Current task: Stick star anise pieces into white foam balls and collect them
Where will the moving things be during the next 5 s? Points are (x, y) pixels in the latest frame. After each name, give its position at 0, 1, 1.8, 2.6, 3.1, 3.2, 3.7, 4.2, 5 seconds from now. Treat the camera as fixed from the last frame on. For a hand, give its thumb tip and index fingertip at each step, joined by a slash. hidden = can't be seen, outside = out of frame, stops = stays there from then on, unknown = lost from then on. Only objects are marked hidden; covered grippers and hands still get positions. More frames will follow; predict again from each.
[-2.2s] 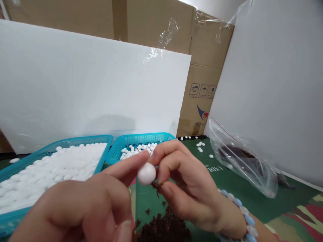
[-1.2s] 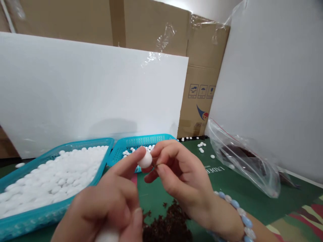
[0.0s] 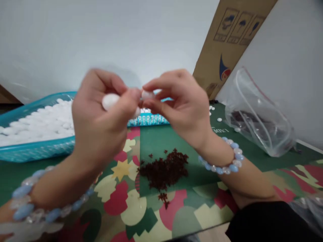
handful of white foam balls: (111, 102) (101, 96) (107, 102) (112, 100) (106, 98) (105, 97) (110, 108) (115, 116) (124, 107)
white foam ball: hidden (122, 92) (128, 101) (138, 102) (136, 100) (136, 100) (143, 108) (146, 114) hidden
brown star anise piece: hidden hidden (159, 142) (147, 103) (144, 99) (145, 100) (150, 104) (152, 111) hidden
left hand: (135, 90)/(124, 95) (123, 94)/(115, 97) (128, 103)/(130, 93) (137, 103)/(138, 96) (138, 101)/(139, 93) (137, 102)/(138, 94) (143, 112)/(144, 102) (146, 118)/(153, 113) (143, 94)/(149, 92)
right hand: (147, 97)/(144, 94) (161, 135)/(153, 128) (160, 146)/(159, 147) (147, 107)/(152, 94) (145, 101)/(155, 90) (145, 102)/(156, 91) (150, 106)/(160, 91) (151, 109)/(157, 97) (151, 99)/(142, 104)

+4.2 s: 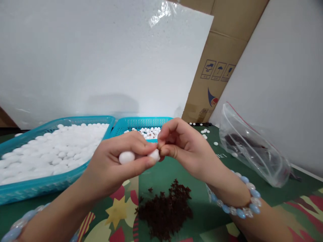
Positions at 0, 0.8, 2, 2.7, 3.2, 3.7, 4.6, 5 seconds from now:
handful of white foam balls: (127, 158) (134, 148) (140, 147) (117, 128) (122, 132) (123, 133) (130, 133) (136, 137)
white foam ball: (154, 155) hidden (149, 135) hidden hidden hidden hidden hidden
brown star anise piece: hidden hidden hidden hidden (149, 201) (148, 186) (143, 147) hidden
left hand: (154, 157)/(162, 156) (152, 136)/(156, 133) (144, 133)/(150, 130) (116, 120)/(119, 121) (122, 123)/(125, 123) (124, 123)/(127, 125) (126, 121)/(134, 122) (131, 125)/(140, 128)
right hand: (158, 149)/(165, 141) (158, 138)/(151, 145) (153, 134)/(144, 135) (156, 215)/(150, 208) (152, 202)/(158, 208) (158, 170)/(168, 170) (145, 151)/(145, 147) (139, 149)/(142, 151)

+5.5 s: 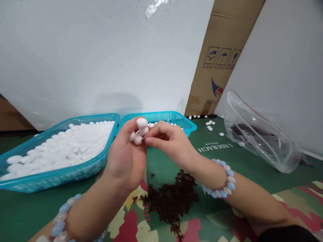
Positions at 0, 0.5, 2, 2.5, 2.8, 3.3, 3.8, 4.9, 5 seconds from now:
handful of white foam balls: (141, 130) (139, 133) (138, 129) (138, 126) (139, 125) (139, 122) (145, 124) (141, 148) (141, 151)
brown star anise piece: hidden hidden hidden hidden hidden (159, 126) (154, 129) (154, 149) (154, 148)
white foam ball: hidden hidden (143, 140) (211, 107) hidden hidden hidden hidden hidden
right hand: (142, 141)/(147, 142) (142, 142)/(146, 146) (152, 150)/(146, 159) (212, 102)/(211, 101) (208, 107)/(207, 106) (162, 126)/(163, 121) (157, 132)/(155, 130) (154, 148)/(156, 150) (155, 147)/(157, 149)

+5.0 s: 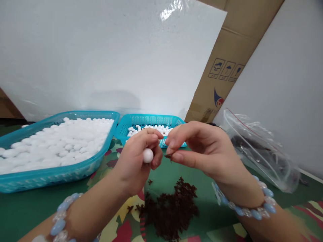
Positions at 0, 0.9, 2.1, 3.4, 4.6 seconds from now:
handful of white foam balls: (147, 156) (150, 165) (151, 166) (152, 164) (154, 161)
brown star anise piece: (169, 156) (176, 144) (184, 142) (179, 140) (173, 137)
left hand: (159, 135)/(161, 138) (165, 130)/(177, 135) (166, 130)/(173, 121) (169, 131)/(171, 137) (171, 140)/(170, 132)
right hand: (168, 155)/(173, 158) (176, 145)/(184, 144) (186, 142)/(193, 141) (180, 139)/(188, 136) (172, 135)/(172, 129)

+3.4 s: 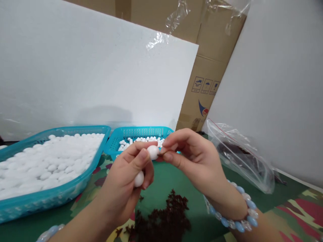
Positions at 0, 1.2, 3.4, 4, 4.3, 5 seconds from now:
handful of white foam balls: (138, 179) (141, 176) hidden hidden hidden (18, 138)
left hand: (154, 146)/(156, 151) (157, 153)/(156, 147) (27, 152)/(28, 157) (42, 169)/(40, 171) (44, 166)/(43, 169) (54, 150)/(29, 145)
right hand: (162, 153)/(166, 151) (159, 149)/(158, 144) unknown

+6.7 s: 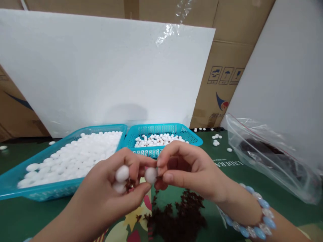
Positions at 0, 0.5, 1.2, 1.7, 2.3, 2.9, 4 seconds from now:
handful of white foam balls: (121, 178) (115, 174) (115, 175) (123, 175) (121, 174) (124, 182) (105, 160)
white foam ball: (151, 175) (148, 178) (145, 183) (148, 169) (149, 177) (152, 188) (121, 164)
brown star anise piece: (160, 176) (167, 176) (163, 183) (158, 174) (160, 179) (161, 189) (129, 165)
left hand: (146, 181)/(131, 188) (152, 187)/(130, 181) (151, 188)/(128, 177) (146, 163)/(135, 176) (152, 176)/(129, 182) (156, 183)/(133, 190) (126, 166)/(124, 160)
right hand: (160, 183)/(163, 170) (168, 176)/(170, 163) (165, 185)/(170, 169) (160, 178)/(170, 166) (160, 178)/(173, 170) (155, 182)/(170, 177) (168, 160)/(166, 148)

